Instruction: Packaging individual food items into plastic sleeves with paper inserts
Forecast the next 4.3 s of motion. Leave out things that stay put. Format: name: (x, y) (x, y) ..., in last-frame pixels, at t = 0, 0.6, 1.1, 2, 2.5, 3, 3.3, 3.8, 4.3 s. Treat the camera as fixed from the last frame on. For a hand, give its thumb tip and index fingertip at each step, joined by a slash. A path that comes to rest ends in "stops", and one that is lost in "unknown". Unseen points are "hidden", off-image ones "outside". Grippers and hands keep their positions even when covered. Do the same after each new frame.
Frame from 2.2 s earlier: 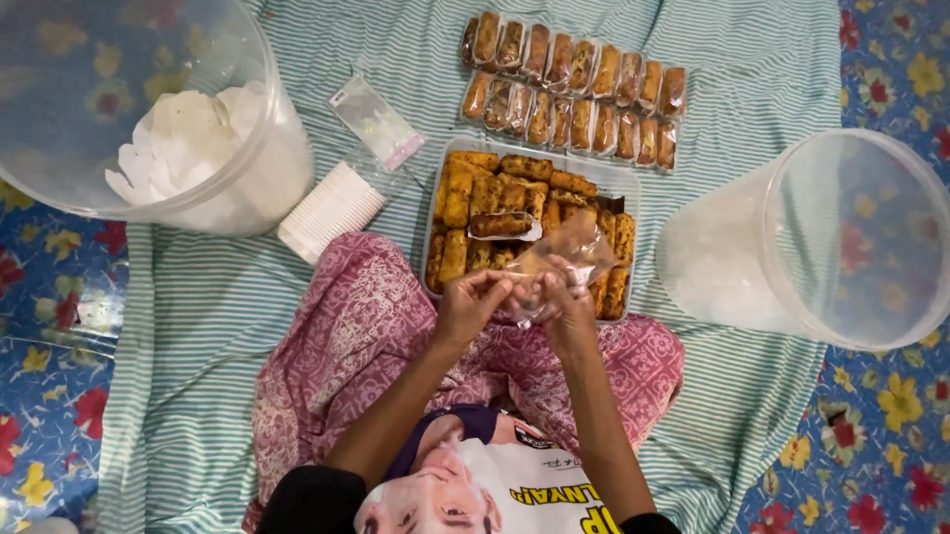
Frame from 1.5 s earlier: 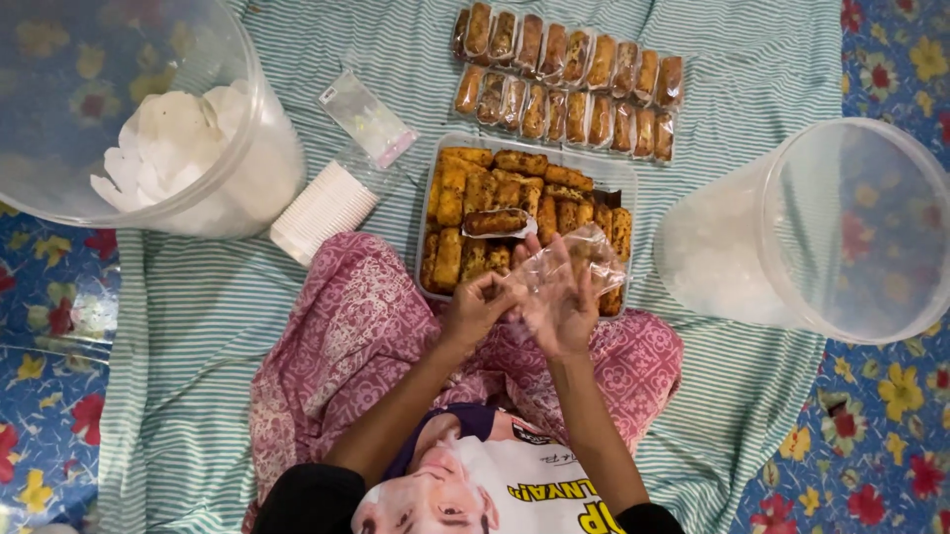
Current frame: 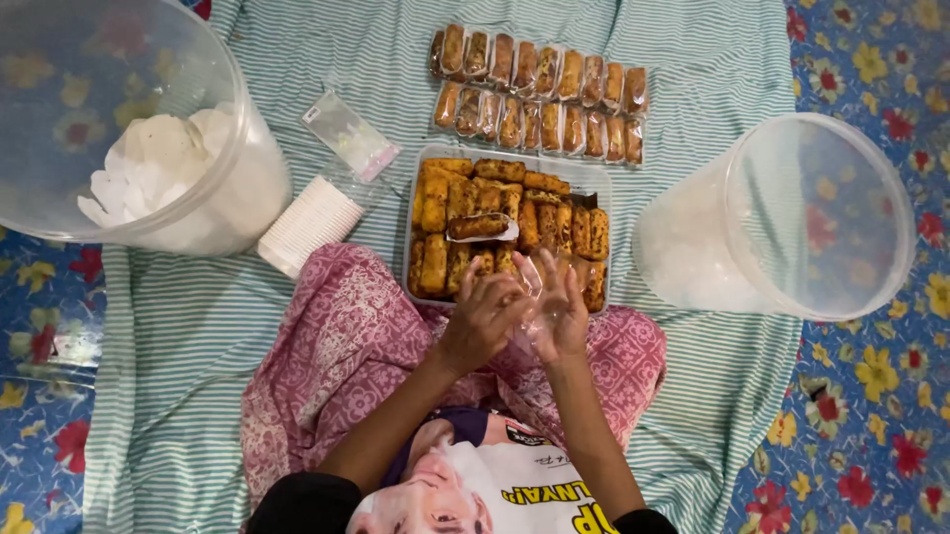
clear plastic sleeve: (540, 301) (542, 302) (547, 284) (567, 265) (577, 265) (571, 263) (570, 271) (560, 253) (550, 234)
browned pastry roll in a white paper liner: (479, 227) (479, 227) (479, 227) (488, 223) (489, 230) (513, 291) (521, 295) (518, 294) (513, 287)
left hand: (523, 307)/(531, 302) (516, 311)/(523, 306) (530, 296)/(525, 287) (483, 247)/(495, 192) (479, 251)/(486, 220) (511, 315)/(512, 275) (521, 318)/(519, 281) (522, 315)/(508, 286) (519, 304)/(504, 279)
right hand: (575, 270)/(543, 248) (584, 269)/(554, 257) (573, 256)/(548, 242) (615, 236)/(587, 222) (623, 234)/(593, 219) (621, 237)/(592, 219) (615, 246)/(583, 223) (600, 271)/(558, 238) (539, 294)/(532, 271)

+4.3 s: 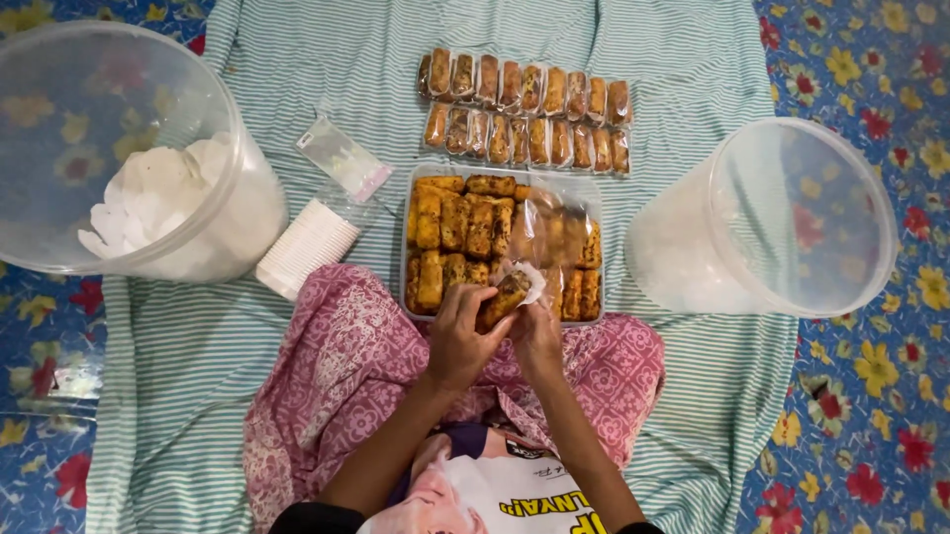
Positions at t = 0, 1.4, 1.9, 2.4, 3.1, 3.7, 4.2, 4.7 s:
clear plastic sleeve: (540, 245) (533, 290) (528, 296) (524, 291) (534, 285) (541, 287) stops
browned pastry roll in a white paper liner: (505, 298) (514, 307) (506, 310) (503, 301) (513, 291) (517, 292) (528, 290) (531, 286)
left hand: (512, 315)/(496, 291) (522, 331)/(507, 296) (494, 343)/(474, 307) (493, 329)/(478, 305) (501, 318)/(486, 293) (503, 317)/(489, 292) (512, 319)/(500, 291) (514, 314)/(502, 289)
right hand: (532, 304)/(524, 283) (570, 308)/(532, 296) (569, 298)/(525, 280) (545, 300)/(513, 301) (516, 317)/(507, 306) (506, 347)/(528, 315) (533, 320)/(541, 281) (508, 327)/(526, 341)

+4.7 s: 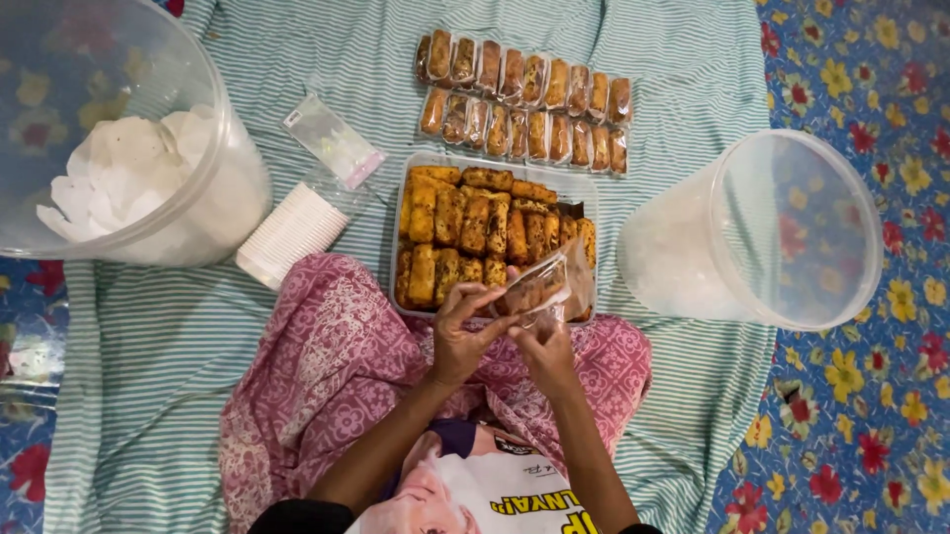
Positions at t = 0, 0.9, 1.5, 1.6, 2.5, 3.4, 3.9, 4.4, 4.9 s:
browned pastry roll in a white paper liner: (531, 289) (532, 288) (534, 295) (533, 298) (550, 293) (549, 292) (555, 290) (548, 282) (545, 287)
left hand: (512, 316)/(501, 290) (515, 312)/(507, 286) (516, 323)/(505, 296) (510, 319)/(504, 294) (514, 319)/(507, 297) (513, 321)/(507, 309) (525, 316)/(519, 302) (520, 313)/(510, 304) (518, 322)/(503, 300)
right hand: (504, 328)/(521, 343) (496, 340)/(511, 312) (606, 295)/(577, 257) (596, 310)/(570, 278) (549, 302)/(558, 267) (515, 318)/(530, 286) (517, 323)/(531, 294) (562, 305)/(549, 280) (559, 304)/(548, 280)

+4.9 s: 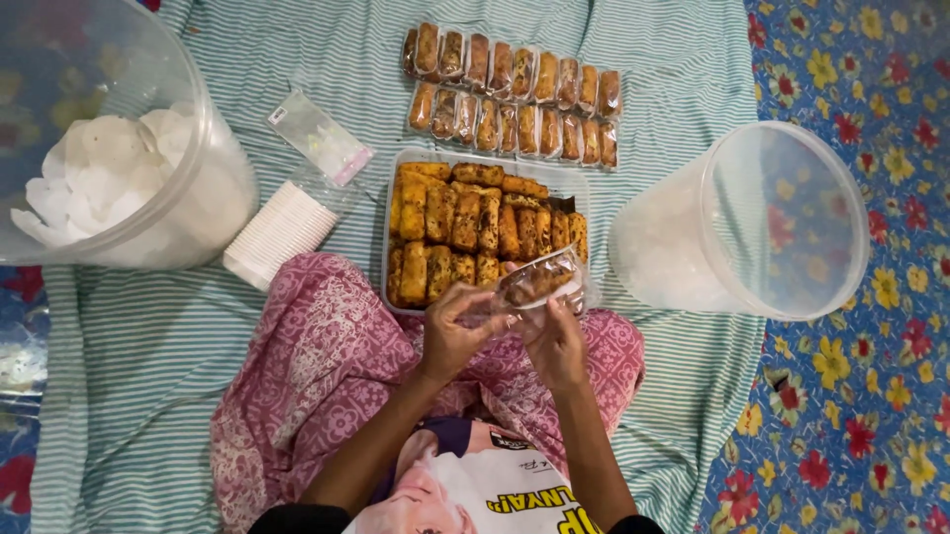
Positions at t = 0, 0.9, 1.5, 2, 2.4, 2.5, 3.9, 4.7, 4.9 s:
left hand: (511, 319)/(495, 297) (512, 315)/(500, 302) (520, 309)/(518, 304) (520, 305)/(515, 303) (523, 309)/(518, 307) (520, 322)/(510, 303) (526, 306)/(518, 288) (543, 287)/(535, 283) (558, 298)/(550, 299)
right hand: (551, 300)/(540, 276) (548, 306)/(535, 292) (556, 305)/(543, 301) (544, 295)/(549, 294) (547, 290)/(547, 297) (550, 289)/(544, 294) (550, 276)/(539, 281) stops

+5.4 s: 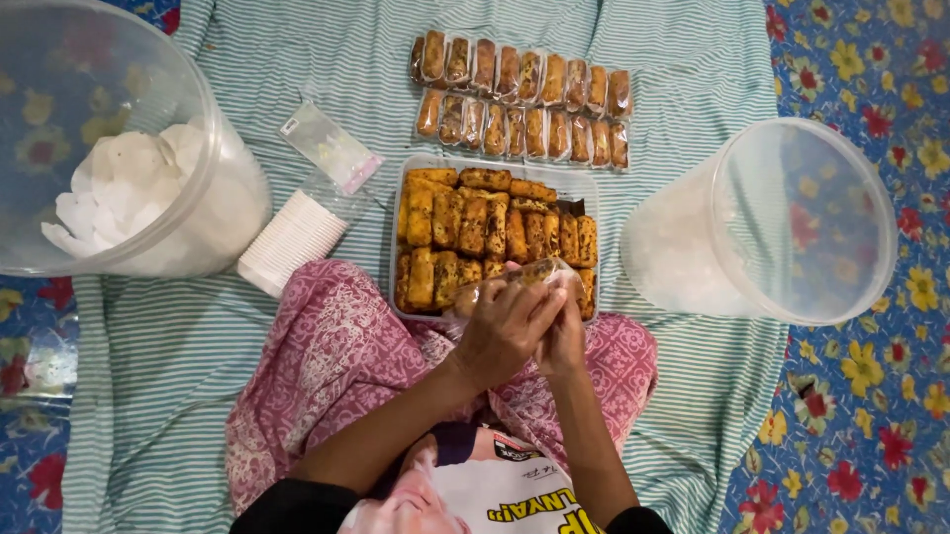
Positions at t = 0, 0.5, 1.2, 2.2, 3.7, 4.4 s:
clear plastic sleeve: (531, 280) (530, 281) (535, 277) (534, 281) (543, 297) (532, 309)
browned pastry roll in a white paper liner: (537, 276) (536, 275) (540, 274) (538, 278) (546, 295) (536, 308)
left hand: (550, 313)/(563, 294) (549, 307)/(553, 294) (534, 307)/(533, 300) (519, 311)/(518, 311) (513, 309)/(505, 292) (518, 344)/(508, 326)
right hand: (572, 276)/(532, 270) (597, 279)/(546, 263) (586, 279)/(555, 262) (591, 285)/(566, 275) (592, 276)/(542, 265) (528, 294)/(532, 287)

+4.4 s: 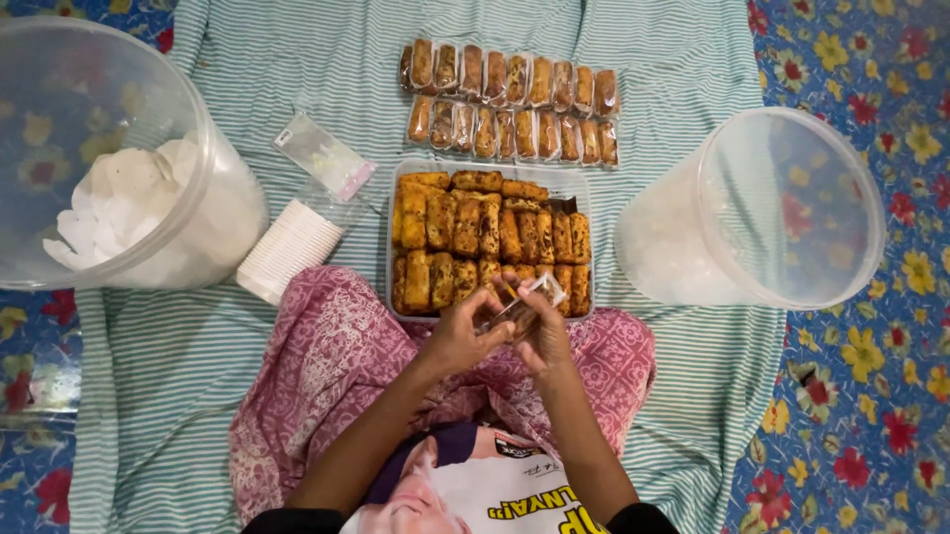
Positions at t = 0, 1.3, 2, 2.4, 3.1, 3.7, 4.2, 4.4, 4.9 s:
clear plastic sleeve: (525, 303) (513, 284) (517, 286) (512, 287) (506, 290) (515, 280) stops
browned pastry roll in a white paper liner: (528, 301) (516, 280) (532, 273) (520, 279) (514, 283) (527, 270) stops
left hand: (513, 337)/(502, 320) (506, 308)/(497, 293) (471, 326)/(470, 313) (470, 324)/(469, 304) (482, 320)/(475, 312) (441, 308)/(437, 294) (475, 322)/(471, 311) (468, 344)/(459, 306) (480, 342)/(477, 330)
right hand: (520, 288)/(524, 281) (515, 285)/(508, 270) (549, 258)/(530, 249) (533, 267)/(515, 254) (514, 282)/(495, 273) (528, 267)/(516, 257) (526, 265)/(509, 258) (523, 267)/(509, 259) (522, 273)/(511, 261)

